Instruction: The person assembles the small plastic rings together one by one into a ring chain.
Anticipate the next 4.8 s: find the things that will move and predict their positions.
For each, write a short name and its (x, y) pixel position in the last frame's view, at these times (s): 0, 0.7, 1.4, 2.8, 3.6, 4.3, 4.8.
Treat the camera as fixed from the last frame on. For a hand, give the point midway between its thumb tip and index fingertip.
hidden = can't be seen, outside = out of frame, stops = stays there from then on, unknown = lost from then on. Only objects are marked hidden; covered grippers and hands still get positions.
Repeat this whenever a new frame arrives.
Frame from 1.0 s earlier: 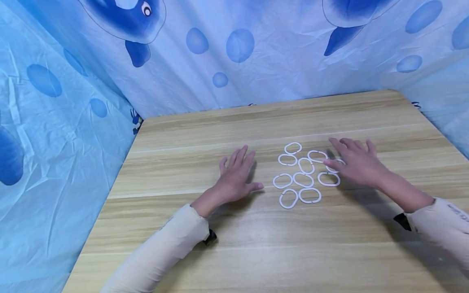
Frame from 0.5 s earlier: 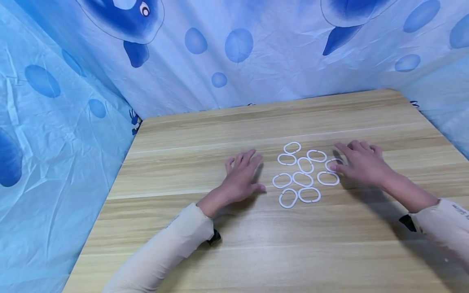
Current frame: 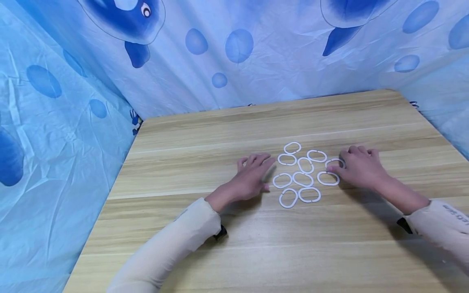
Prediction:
white plastic ring: (282, 181) (283, 181) (283, 181) (280, 179) (272, 162) (271, 158) (275, 157)
white plastic ring: (335, 165) (335, 165) (334, 165) (333, 158) (312, 154) (292, 161) (283, 164)
left hand: (269, 174) (280, 181) (281, 184) (277, 181) (272, 159) (270, 153) (272, 151)
right hand: (332, 167) (335, 170) (333, 168) (328, 159) (307, 154) (286, 161) (278, 164)

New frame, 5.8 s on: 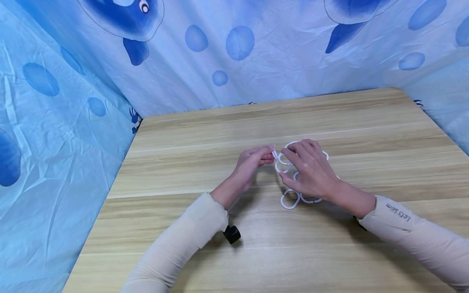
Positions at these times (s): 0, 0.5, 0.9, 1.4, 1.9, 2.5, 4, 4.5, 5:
white plastic ring: (276, 156) (280, 160) (276, 165) (278, 169) (278, 172) (279, 166) (275, 165) (276, 166) (275, 169)
white plastic ring: (283, 163) (287, 158) (286, 158) (285, 157) (284, 157) (278, 154) stops
left hand: (271, 149) (277, 152) (275, 154) (275, 156) (276, 160) (268, 155) stops
right hand: (279, 162) (280, 157) (283, 156) (282, 156) (281, 156) (293, 149) (312, 157) (313, 158) (315, 151)

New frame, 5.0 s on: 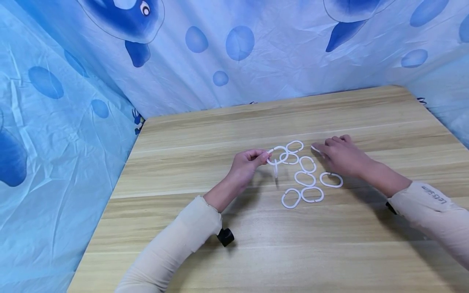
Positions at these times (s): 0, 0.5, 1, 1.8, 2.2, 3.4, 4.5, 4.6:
white plastic ring: (319, 151) (325, 145) (319, 143) (303, 141) (291, 145) (285, 157) (275, 179) (278, 175)
right hand: (316, 150) (325, 140) (320, 136) (303, 134) (290, 139) (280, 150) (295, 142) (300, 142)

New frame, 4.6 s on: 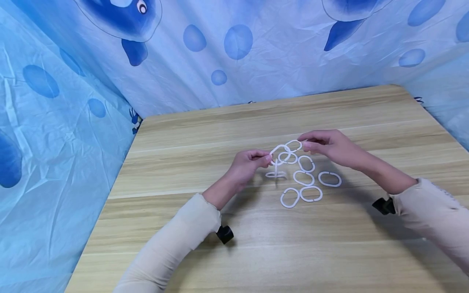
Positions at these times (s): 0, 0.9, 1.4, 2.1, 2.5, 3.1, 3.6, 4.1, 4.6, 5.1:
white plastic ring: (330, 179) (330, 179) (330, 179) (331, 179) (332, 178) (332, 175) (332, 174) (330, 171) (322, 157) (316, 155)
right hand: (299, 142) (322, 154) (325, 173) (326, 183) (326, 182) (324, 178) (325, 177) (324, 171) (319, 155) (315, 153)

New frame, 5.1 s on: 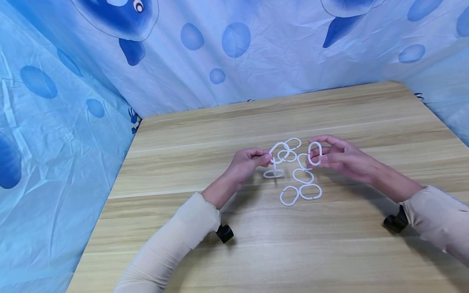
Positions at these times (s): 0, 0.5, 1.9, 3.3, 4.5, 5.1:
white plastic ring: (275, 166) (276, 166) (275, 165) (275, 165) (278, 166) (284, 169)
white plastic ring: (279, 152) (279, 152) (279, 152) (278, 153) (280, 152) (287, 159)
white plastic ring: (314, 153) (304, 154) (295, 154) (292, 156) (285, 168) (289, 164)
right hand: (313, 151) (302, 151) (294, 151) (292, 153) (289, 163) (290, 159)

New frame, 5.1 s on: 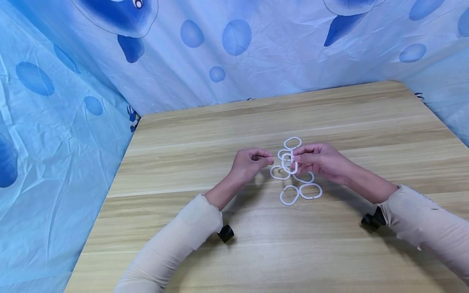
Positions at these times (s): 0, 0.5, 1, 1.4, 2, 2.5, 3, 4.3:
white plastic ring: (289, 164) (289, 159) (285, 155) (278, 148) (273, 149) stops
left hand: (270, 159) (279, 161) (277, 156) (269, 150) (263, 148) stops
right hand: (290, 158) (291, 154) (291, 154) (299, 154) (308, 140) (301, 135) (289, 142) (291, 142)

